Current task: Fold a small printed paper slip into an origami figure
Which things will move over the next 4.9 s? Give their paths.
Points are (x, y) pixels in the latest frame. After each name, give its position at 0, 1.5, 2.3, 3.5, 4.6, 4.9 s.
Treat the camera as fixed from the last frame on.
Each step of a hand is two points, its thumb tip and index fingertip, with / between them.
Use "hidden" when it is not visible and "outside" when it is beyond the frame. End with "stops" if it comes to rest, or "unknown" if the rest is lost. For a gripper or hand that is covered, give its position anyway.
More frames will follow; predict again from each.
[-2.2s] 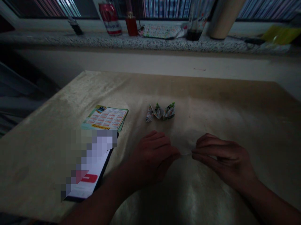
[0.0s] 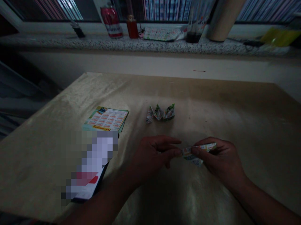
small folded printed paper slip: (197, 152) (198, 153) (201, 143) (186, 167) (186, 181) (187, 178)
left hand: (182, 152)/(182, 146) (184, 160)/(183, 149) (186, 159)/(185, 159) (186, 156)/(184, 162) (192, 166)/(189, 174) (189, 166)/(187, 173)
right hand: (190, 151)/(194, 150) (189, 154)/(194, 136) (187, 161)/(187, 158) (189, 160)/(190, 163) (191, 170)/(194, 175) (191, 167)/(195, 173)

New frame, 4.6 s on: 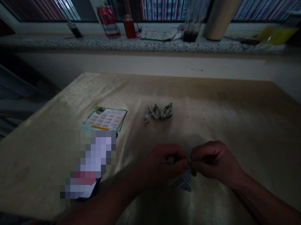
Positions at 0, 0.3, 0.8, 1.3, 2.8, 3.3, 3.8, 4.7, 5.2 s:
small folded printed paper slip: (183, 178) (185, 175) (187, 173) (185, 169) (184, 150) (191, 149) (189, 157) (187, 144) (188, 151)
left hand: (189, 164)/(186, 171) (186, 163)/(185, 170) (187, 165)/(184, 171) (185, 158)/(183, 166) (184, 150)/(185, 139) (183, 154)/(191, 145) (183, 147)/(184, 142) (182, 150)/(179, 139) (182, 157)/(185, 156)
right hand: (188, 168)/(191, 172) (189, 165)/(193, 170) (191, 161)/(197, 170) (189, 155)/(194, 165) (182, 158)/(181, 144) (192, 152)/(184, 135) (190, 154)/(186, 142) (190, 157)/(188, 151) (193, 159)/(192, 161)

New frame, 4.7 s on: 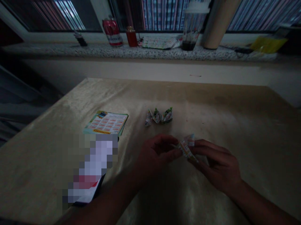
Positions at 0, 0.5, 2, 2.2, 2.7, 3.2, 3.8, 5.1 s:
small folded printed paper slip: (187, 148) (188, 155) (182, 157) (184, 163) (187, 171) (186, 161) (188, 157) (184, 170)
left hand: (182, 154)/(179, 142) (182, 160)/(185, 159) (178, 151)/(177, 156) (178, 154)/(175, 161) (182, 163)/(173, 176) (181, 159)/(175, 177) (184, 162)/(183, 175) (182, 156)/(179, 162)
right hand: (191, 160)/(188, 154) (193, 162)/(192, 164) (184, 157)/(185, 161) (188, 160)/(188, 166) (187, 160)/(187, 167) (189, 155)/(190, 167) (189, 166)/(193, 170) (183, 157)/(182, 161)

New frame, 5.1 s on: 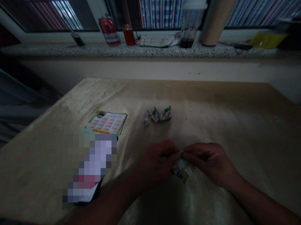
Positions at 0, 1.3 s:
small folded printed paper slip: (183, 168) (178, 156)
left hand: (181, 154)/(178, 160) (172, 151)/(171, 154)
right hand: (182, 156)/(181, 160) (185, 152)/(184, 155)

